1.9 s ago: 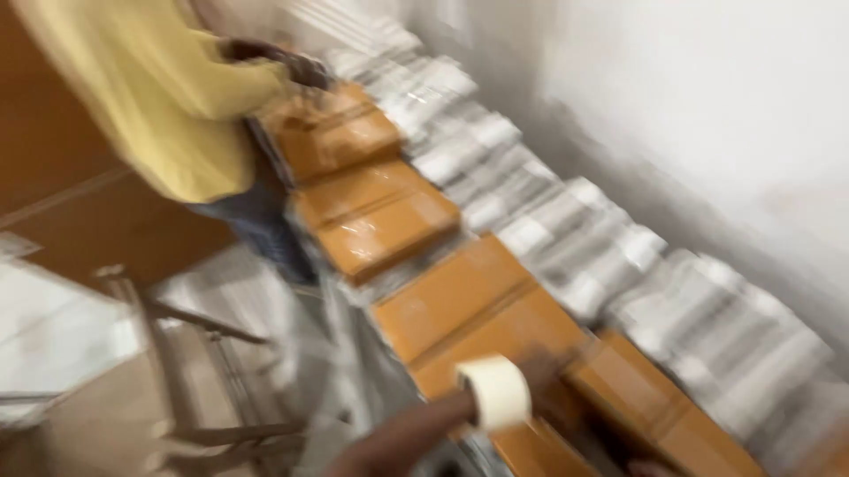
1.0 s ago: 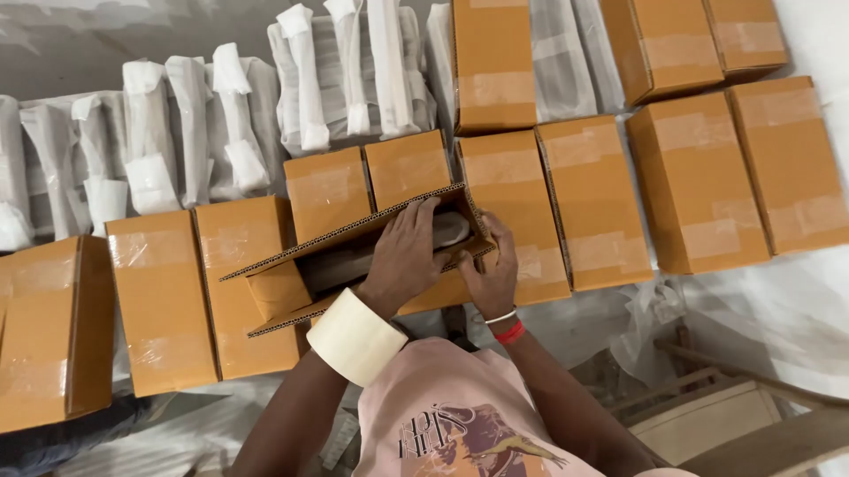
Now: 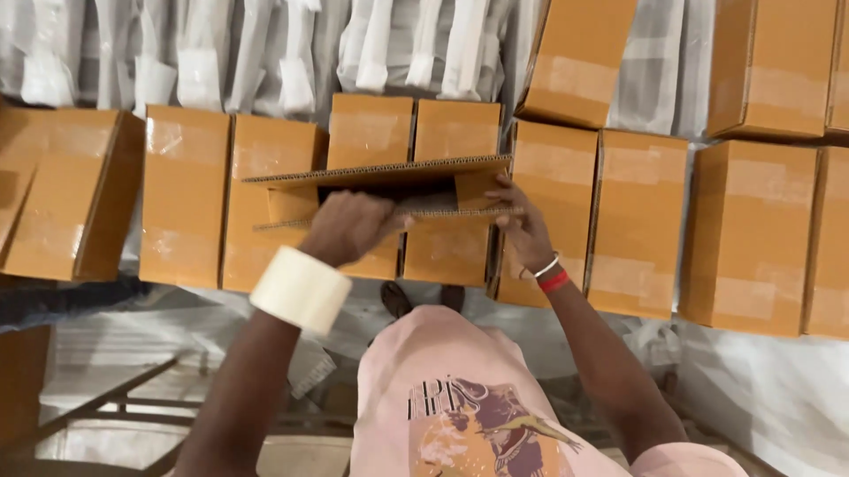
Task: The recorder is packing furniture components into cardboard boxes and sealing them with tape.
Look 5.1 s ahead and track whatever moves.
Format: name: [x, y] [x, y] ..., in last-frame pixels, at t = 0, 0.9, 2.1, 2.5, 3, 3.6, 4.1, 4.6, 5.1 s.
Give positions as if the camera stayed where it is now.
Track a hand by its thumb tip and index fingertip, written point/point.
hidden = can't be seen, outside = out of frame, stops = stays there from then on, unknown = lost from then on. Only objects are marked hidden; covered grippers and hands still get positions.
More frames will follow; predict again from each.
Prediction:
brown cardboard box: [385, 201] [403, 207] [398, 213] [387, 205] [364, 211] [302, 196] [305, 199] [306, 200] [311, 193]
roll of clear packing tape: [301, 290] [321, 300] [260, 203] [308, 265] [306, 290] [269, 273] [311, 150] [320, 134] [320, 133]
left hand: [412, 223]/[386, 223] [398, 239]/[393, 193] [397, 214]/[398, 186] [402, 238]/[383, 156] [383, 243]/[353, 178] [337, 220]/[293, 164] [347, 74]/[346, 70] [341, 126]/[343, 107] [282, 112]/[284, 107]
right hand: [498, 220]/[491, 196] [489, 187]/[503, 177] [398, 243]/[402, 206] [406, 283]/[400, 275] [444, 183]/[467, 145] [365, 126]/[345, 108] [328, 197]/[334, 119] [323, 184]/[338, 126] [328, 175]/[352, 127]

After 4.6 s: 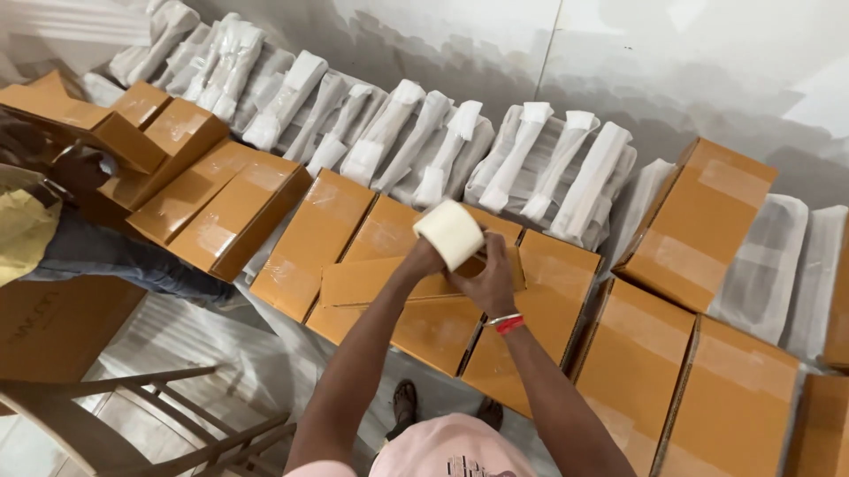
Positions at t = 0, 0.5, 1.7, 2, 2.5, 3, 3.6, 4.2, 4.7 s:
brown cardboard box: [418, 281] [421, 276] [400, 271] [415, 287] [425, 303] [387, 281] [412, 285] [418, 276] [414, 282]
roll of clear packing tape: [448, 235] [449, 234] [471, 286] [476, 294] [486, 304] [483, 311] [479, 319] [477, 315] [479, 343]
left hand: [464, 233]/[471, 219] [429, 211]/[430, 207] [482, 241]/[470, 227] [490, 266]/[476, 252] [508, 260]/[520, 263] [455, 312]/[447, 244] [449, 306]/[447, 252] [456, 304]/[450, 245] [506, 332]/[504, 327]
right hand: [438, 274]/[467, 235] [441, 267]/[475, 238] [469, 279]/[485, 263] [474, 288]/[491, 271] [491, 293]/[505, 278] unknown

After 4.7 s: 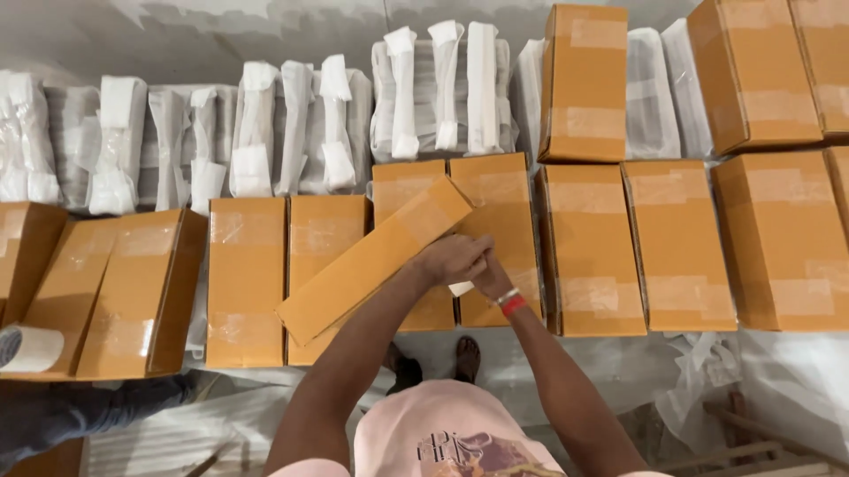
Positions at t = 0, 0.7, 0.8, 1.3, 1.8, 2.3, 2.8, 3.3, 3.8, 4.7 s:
brown cardboard box: [375, 261] [370, 254] [368, 254] [394, 235] [388, 237] [393, 236] [366, 247] [366, 247] [394, 244] [373, 240]
roll of clear packing tape: [460, 281] [465, 341] [471, 331] [446, 234] [415, 280] [398, 312] [443, 298] [376, 349] [344, 332] [362, 333]
left hand: [484, 258]/[480, 255] [460, 245]/[457, 242] [454, 249]/[455, 232] [429, 181]/[421, 176] [422, 177]/[401, 173] [421, 177]/[415, 189] [430, 267]/[414, 242] [288, 247]/[282, 256] [329, 263]/[319, 267] [354, 334]/[300, 293]
right hand: [463, 266]/[466, 255] [455, 316]/[453, 315] [471, 310]/[463, 307] [465, 222]/[464, 212] [429, 257]/[424, 252] [412, 281]/[407, 277] [455, 282]/[443, 261] [374, 365]/[368, 317] [343, 326]/[341, 299] [343, 334]/[357, 326]

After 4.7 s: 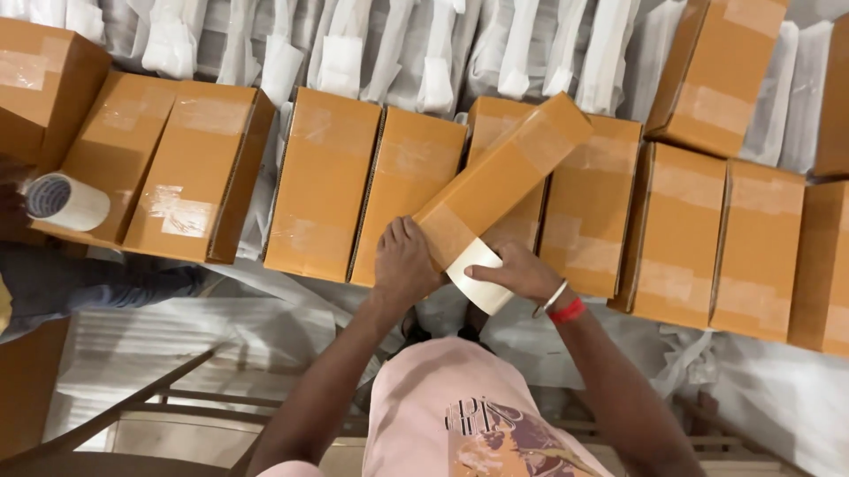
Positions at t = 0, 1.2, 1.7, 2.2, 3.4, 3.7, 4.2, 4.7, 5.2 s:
brown cardboard box: [497, 183] [506, 162] [501, 162] [501, 162] [508, 150] [515, 166] [505, 169] [505, 169] [526, 155]
roll of clear packing tape: [480, 276] [464, 250] [482, 287] [469, 323] [390, 275] [464, 301] [496, 289] [433, 303] [381, 259]
left hand: [454, 275]/[407, 219] [485, 253]/[465, 198] [488, 259]/[495, 258] [472, 241]/[470, 237] [470, 176]/[446, 158] [474, 191]/[466, 165] [473, 266]/[468, 266] [514, 287]/[532, 272] [478, 213]/[467, 141]
right hand: [466, 272]/[469, 267] [454, 241]/[458, 228] [480, 263]/[486, 243] [470, 298]/[470, 299] [412, 255]/[405, 248] [479, 275]/[463, 271] [473, 309]/[555, 269] [459, 332]/[477, 272] [535, 321]/[535, 296]

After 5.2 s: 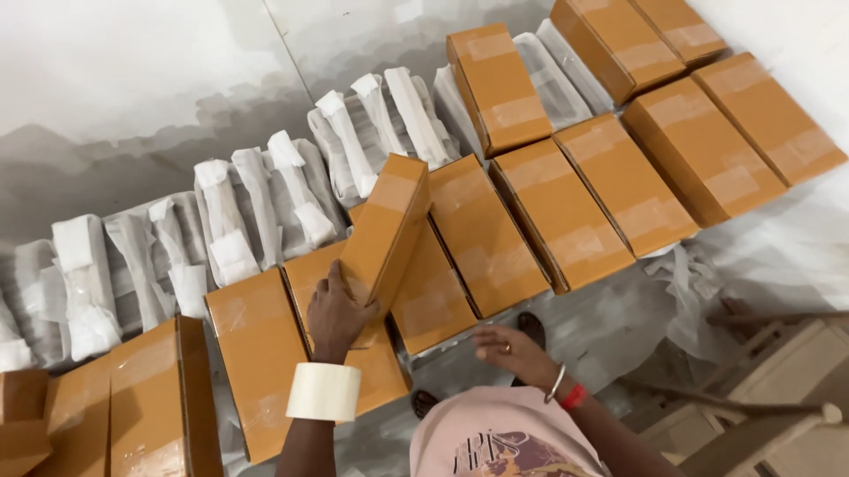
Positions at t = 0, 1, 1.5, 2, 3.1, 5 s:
brown cardboard box: [381, 241] [645, 116] [581, 33] [564, 39] [551, 59] hidden
roll of clear packing tape: [324, 392] [568, 252] [524, 283] [489, 187] [493, 172] outside
left hand: [380, 303]/[336, 259] [611, 170]/[572, 169] [515, 207]/[505, 209] [493, 121]/[469, 125] [500, 107]/[474, 118] outside
right hand: [482, 354]/[476, 332] [676, 150]/[669, 143] [608, 52]/[607, 47] [595, 56]/[590, 52] [581, 82]/[582, 79] outside

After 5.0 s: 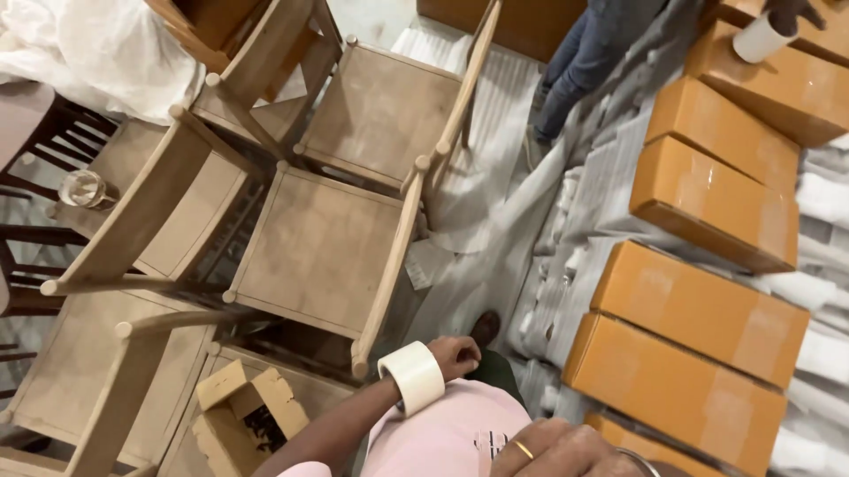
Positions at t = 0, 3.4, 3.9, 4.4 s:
roll of clear packing tape: [411, 378] [527, 193] [518, 228] [518, 215]
empty brown cardboard box: hidden [678, 166] [688, 216] [701, 287]
left hand: [476, 361]/[477, 353] [611, 145]/[617, 149] [604, 193]/[616, 198] [615, 261]/[608, 266]

